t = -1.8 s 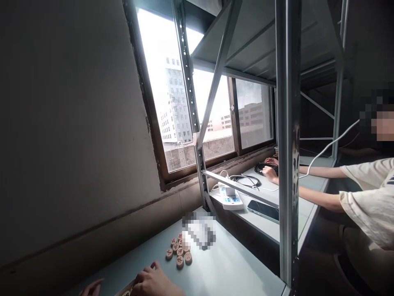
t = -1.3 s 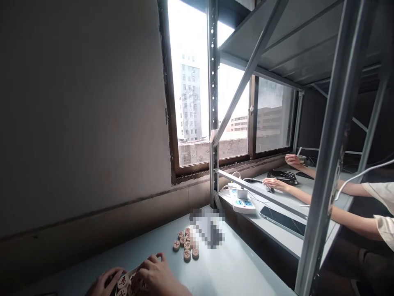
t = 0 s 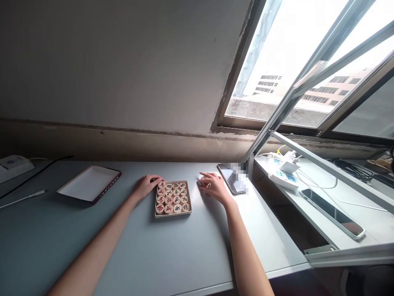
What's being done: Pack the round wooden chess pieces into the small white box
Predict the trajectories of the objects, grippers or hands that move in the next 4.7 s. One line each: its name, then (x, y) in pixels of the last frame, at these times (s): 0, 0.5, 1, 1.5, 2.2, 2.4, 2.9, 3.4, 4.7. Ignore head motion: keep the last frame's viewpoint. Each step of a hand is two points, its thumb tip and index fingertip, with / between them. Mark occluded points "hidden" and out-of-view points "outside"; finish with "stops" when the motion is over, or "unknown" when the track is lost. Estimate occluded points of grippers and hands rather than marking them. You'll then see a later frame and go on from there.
right hand: (201, 185)/(197, 182) (204, 184)/(203, 181) (202, 183)/(200, 181) (204, 181)/(202, 177) (175, 196)/(174, 191) (202, 187)/(201, 185) (172, 208)/(158, 201) (171, 208)/(168, 204) (197, 180)/(198, 176)

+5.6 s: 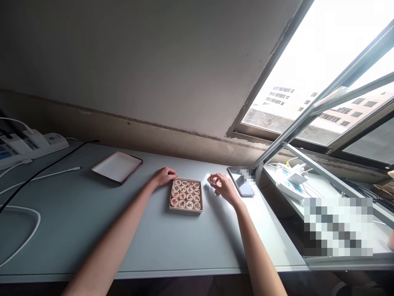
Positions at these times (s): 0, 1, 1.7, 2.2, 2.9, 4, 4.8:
round wooden piece with red character: (174, 202) (174, 202) (174, 200) (217, 194) hidden hidden hidden
right hand: (211, 183)/(209, 180) (202, 189)/(203, 186) (171, 207)/(168, 202) (216, 194)/(214, 193) (213, 194)/(209, 192) (197, 188)/(196, 188) (198, 187)/(194, 186)

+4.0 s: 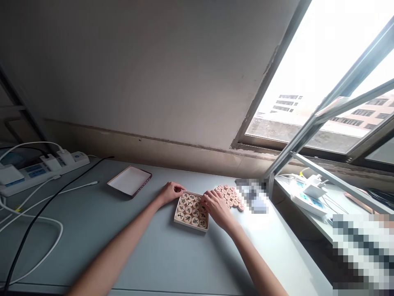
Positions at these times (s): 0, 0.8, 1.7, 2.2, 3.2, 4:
round wooden piece with black character: hidden (203, 200) (205, 196) (210, 194) (213, 190) (213, 190)
right hand: (204, 201)/(203, 202) (205, 200)/(201, 199) (205, 193)/(203, 195) (211, 191)/(207, 191) (203, 205)/(204, 206) (216, 196)/(216, 196)

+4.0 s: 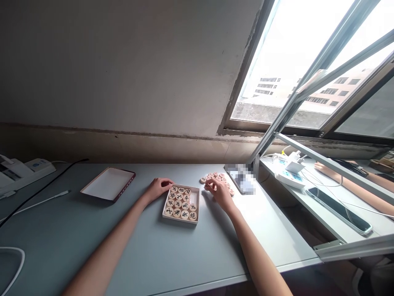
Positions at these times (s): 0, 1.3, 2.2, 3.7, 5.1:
round wooden piece with black character: (193, 216) (193, 216) (193, 216) (215, 196) hidden
right hand: (206, 186)/(206, 186) (190, 206)/(192, 208) (208, 193)/(208, 189) (211, 196)/(212, 194) (184, 193)/(184, 189)

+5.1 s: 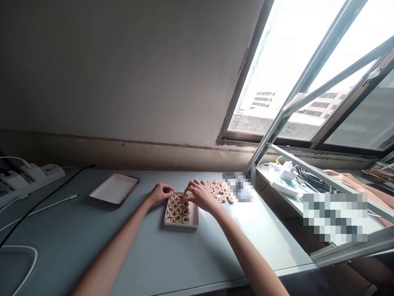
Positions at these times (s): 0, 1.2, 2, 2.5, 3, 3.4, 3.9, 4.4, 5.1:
small white box: (182, 210) (181, 210) (182, 210) (182, 210) (182, 210) (181, 210) (181, 210) (175, 218) (175, 218)
round wooden piece with black character: (186, 211) (186, 211) (186, 211) (190, 204) (204, 196) hidden hidden hidden hidden
round wooden piece with black character: (186, 220) (186, 220) (186, 220) (186, 220) (186, 220) (193, 206) (208, 201) hidden hidden
round wooden piece with black character: hidden hidden hidden hidden (179, 196) (179, 196) (179, 196) (178, 202) (206, 199)
right hand: (186, 198)/(186, 194) (188, 202)/(185, 200) (196, 196)/(192, 192) (191, 206)/(190, 202) (202, 199)/(201, 198) (195, 209)/(193, 205) (208, 204)/(208, 199) (178, 207)/(176, 200) (207, 199)/(206, 193)

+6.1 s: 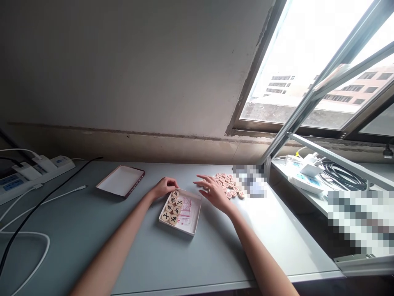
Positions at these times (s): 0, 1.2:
right hand: (200, 190)/(194, 184) (182, 216)/(176, 207)

